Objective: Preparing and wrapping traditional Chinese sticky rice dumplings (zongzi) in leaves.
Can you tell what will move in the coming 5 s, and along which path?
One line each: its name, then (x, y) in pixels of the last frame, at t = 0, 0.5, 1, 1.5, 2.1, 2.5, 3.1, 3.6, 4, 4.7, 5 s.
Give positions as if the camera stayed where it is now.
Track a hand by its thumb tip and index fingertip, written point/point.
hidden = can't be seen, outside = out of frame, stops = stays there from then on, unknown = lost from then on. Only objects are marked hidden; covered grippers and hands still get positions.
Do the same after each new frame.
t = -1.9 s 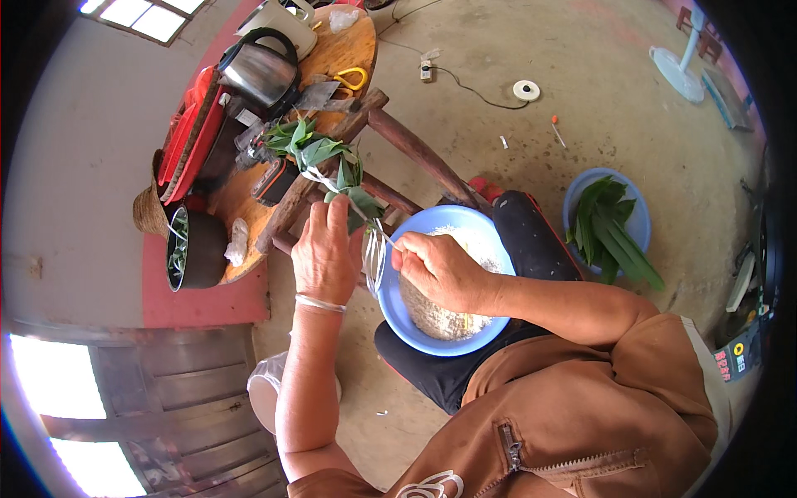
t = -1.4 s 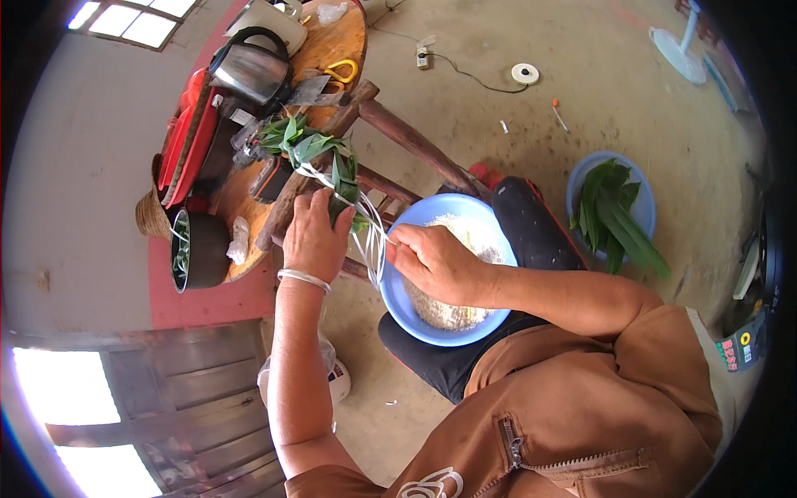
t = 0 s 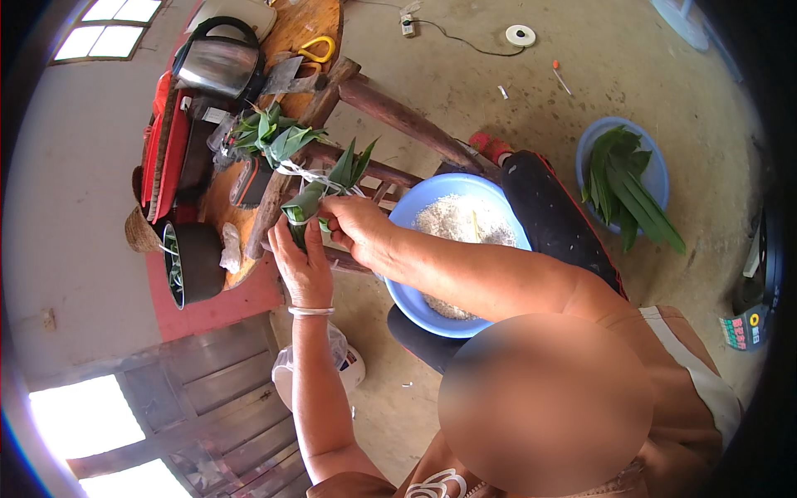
leaf-wrapped zongzi: (301, 212) (316, 217) (320, 217) (319, 216) (314, 218) (324, 224) (326, 230) (316, 220) (324, 219) (326, 209) (327, 203)
white tying string: (334, 189) (332, 190) (329, 189) (335, 192) (336, 191) (333, 198) (328, 202) (327, 196) (337, 195) (396, 224) (419, 256)
left hand: (315, 221)/(293, 212) (328, 226)/(300, 213) (329, 234)/(301, 216) (326, 227)/(301, 213) (326, 227)/(300, 214) (332, 242)/(306, 223) (334, 247)/(310, 227) (324, 236)/(296, 219) (331, 236)/(306, 215) (328, 226)/(308, 208) (330, 216)/(311, 204)
right hand: (318, 202)/(317, 207) (329, 204)/(331, 207) (331, 199)/(333, 203) (342, 214)/(340, 211) (335, 210)/(338, 213) (329, 201)/(325, 210) (327, 214)/(326, 221) (325, 207)/(331, 210) (331, 203)/(333, 209) (437, 242)/(436, 240) (465, 280)/(468, 277)

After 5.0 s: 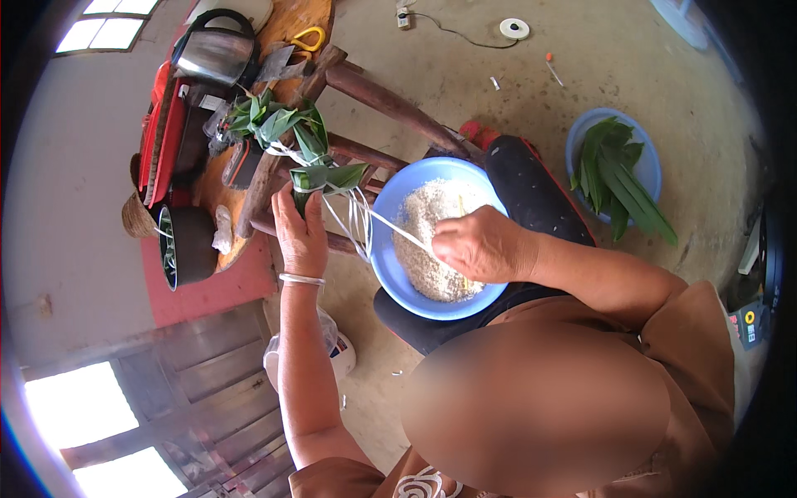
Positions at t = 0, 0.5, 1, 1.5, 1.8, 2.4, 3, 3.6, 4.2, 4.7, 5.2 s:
leaf-wrapped zongzi: (313, 182) (323, 184) (335, 182) (341, 183) (333, 182) (327, 186) (334, 175) (320, 187) (292, 195) (299, 211) (300, 212)
white tying string: (398, 230) (344, 198) (384, 209) (396, 216) (389, 219) (388, 221) (378, 238) (329, 155) (316, 188) (331, 214) (370, 228)
left hand: (315, 194)/(298, 183) (330, 200)/(306, 185) (347, 197)/(320, 183) (356, 201)/(331, 186) (344, 193)/(323, 187) (317, 170)/(324, 189) (361, 191)/(312, 183) (328, 206)/(311, 184) (308, 204)/(303, 204) (309, 202)/(318, 204) (304, 201)/(317, 197)
right hand: (443, 255)/(447, 253) (398, 220)/(406, 235) (429, 237)/(444, 254) (437, 252)/(455, 266) (434, 258)/(451, 272) (431, 258)/(446, 275) (397, 285)/(417, 297) (291, 129)/(307, 144) (314, 180)/(308, 171) (317, 198)/(298, 195) (322, 207)/(305, 196)

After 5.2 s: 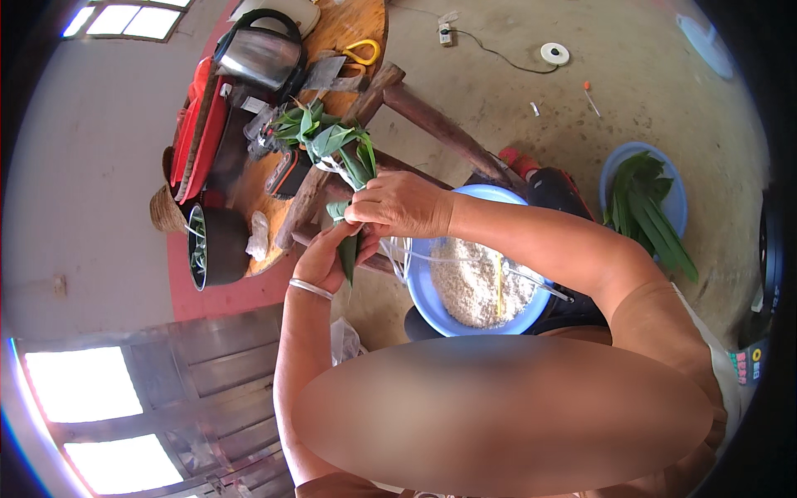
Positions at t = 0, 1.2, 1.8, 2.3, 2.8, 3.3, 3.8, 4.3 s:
leaf-wrapped zongzi: (345, 230) (358, 213) (371, 208) (380, 211) (398, 225) (408, 218) (407, 219) (267, 136)
white tying string: (417, 254) (396, 211) (466, 251) (476, 258) (515, 216) (483, 179) (441, 136) (387, 90)
left hand: (351, 220)/(363, 217) (377, 228)/(370, 219) (391, 223)/(370, 215) (397, 220)/(366, 211) (412, 231)/(387, 228) (418, 221)/(401, 227) (421, 230)/(402, 215) (256, 131)/(291, 129)
right hand: (370, 229)/(355, 217) (408, 214)/(422, 225) (516, 289)/(533, 293) (545, 314)/(555, 313) (560, 231)/(556, 224) (506, 228)/(499, 218) (554, 227)/(550, 221) (552, 229)/(547, 226)

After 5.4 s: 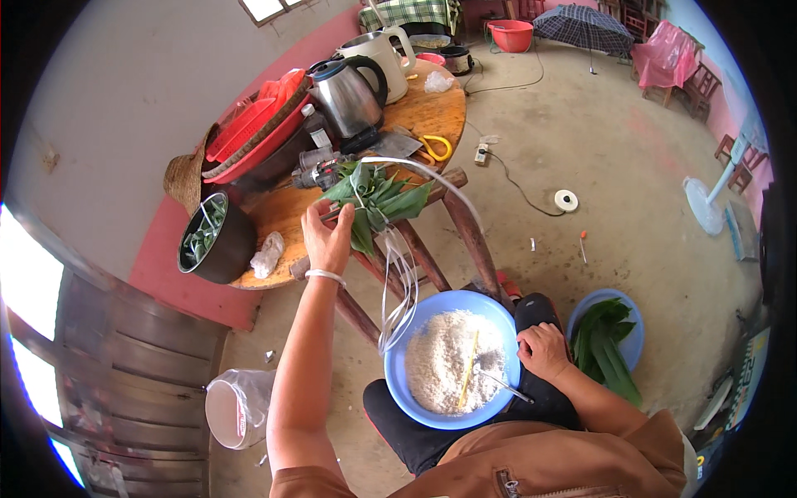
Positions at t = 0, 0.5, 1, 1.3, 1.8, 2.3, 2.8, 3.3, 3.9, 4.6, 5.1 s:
leaf-wrapped zongzi: (347, 197) (352, 181) (394, 268) (406, 288) stops
white tying string: (430, 172) (421, 179) (452, 293) stops
tied bunch of zongzi: (374, 187) (374, 187) (374, 187) (370, 183) (374, 186) (377, 184) (385, 187) (388, 189) stops
steel cleaver: (397, 146) (397, 146) (397, 146) (397, 146) (400, 140) (479, 212) (410, 238) (396, 228) (395, 226) (406, 222) (399, 220)
left hand: (348, 209)/(326, 202) (362, 202)/(342, 170) (429, 287)/(414, 271) (392, 224)/(375, 200) (379, 218)/(368, 194) (375, 204)/(363, 185) (376, 204)/(366, 186) (379, 205)/(371, 185) stops
right hand: (524, 345)/(523, 341) (523, 346)/(523, 343) (494, 239)/(492, 236) (426, 177)/(429, 165) (423, 161)/(433, 155) (517, 266)/(520, 254) (469, 253)/(476, 237) (450, 242)/(458, 227) (449, 241)/(460, 228) (458, 239)/(471, 230) (453, 238)/(468, 232)

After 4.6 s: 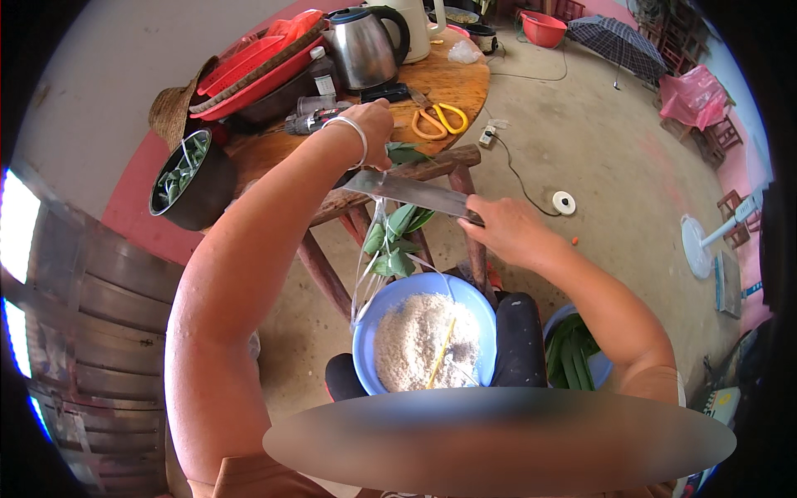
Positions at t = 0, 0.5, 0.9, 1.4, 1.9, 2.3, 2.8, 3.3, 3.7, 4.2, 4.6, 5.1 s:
tied bunch of zongzi: (398, 151) (400, 151) (404, 150) (381, 138) (384, 112) (333, 84) (181, 120) (190, 152) stops
steel cleaver: (408, 192) (402, 188) (407, 185) (440, 210) (485, 122) (422, 115) stops
left hand: (385, 170)/(378, 143) (386, 168)/(378, 142) (382, 164)/(375, 137) (388, 127)/(369, 112) (378, 110)/(362, 91) (306, 67)/(289, 62) (173, 104)/(159, 103) (281, 186)/(275, 179) (396, 281)/(383, 264) (195, 200)/(199, 216) (189, 179)/(200, 190) (192, 191)/(204, 207)
right hand: (462, 222)/(477, 215) (458, 220)/(474, 216) (451, 216)/(467, 213) (493, 249)/(509, 243) (505, 181)/(514, 185) (458, 139)/(466, 138) (451, 135)/(461, 135) (458, 135)/(469, 130) (489, 296)/(488, 292) (518, 333)/(513, 322) (519, 333)/(514, 325) (521, 338)/(517, 333)

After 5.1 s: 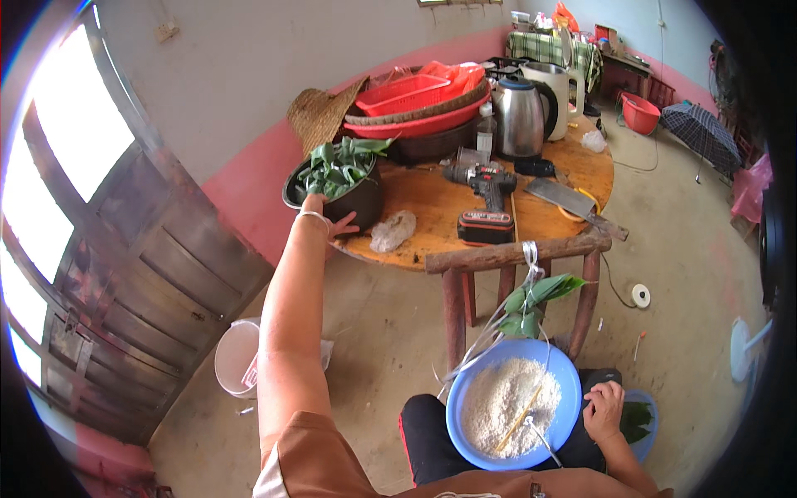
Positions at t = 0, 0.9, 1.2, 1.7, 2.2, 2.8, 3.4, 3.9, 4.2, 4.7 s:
tied bunch of zongzi: (345, 161) (345, 161) (345, 161) (345, 161) (345, 161) (345, 161) (345, 161) (333, 170) (336, 182) (337, 189)
left hand: (326, 199)/(328, 218) (418, 455)/(412, 432) (418, 475)/(425, 452) (407, 486)/(422, 470) (450, 489)/(449, 477) outside (219, 444)/(224, 443) (220, 429)/(226, 430) (242, 281)/(248, 279) (313, 230)/(333, 203)
right hand: (591, 404)/(589, 398) (608, 413)/(621, 390) (596, 427)/(606, 408) (597, 436)/(593, 429) (595, 459)/(601, 444) (634, 431)/(631, 435) (414, 418)/(424, 417) (363, 171)/(368, 149) (357, 187)/(359, 181) (343, 209)/(345, 188)

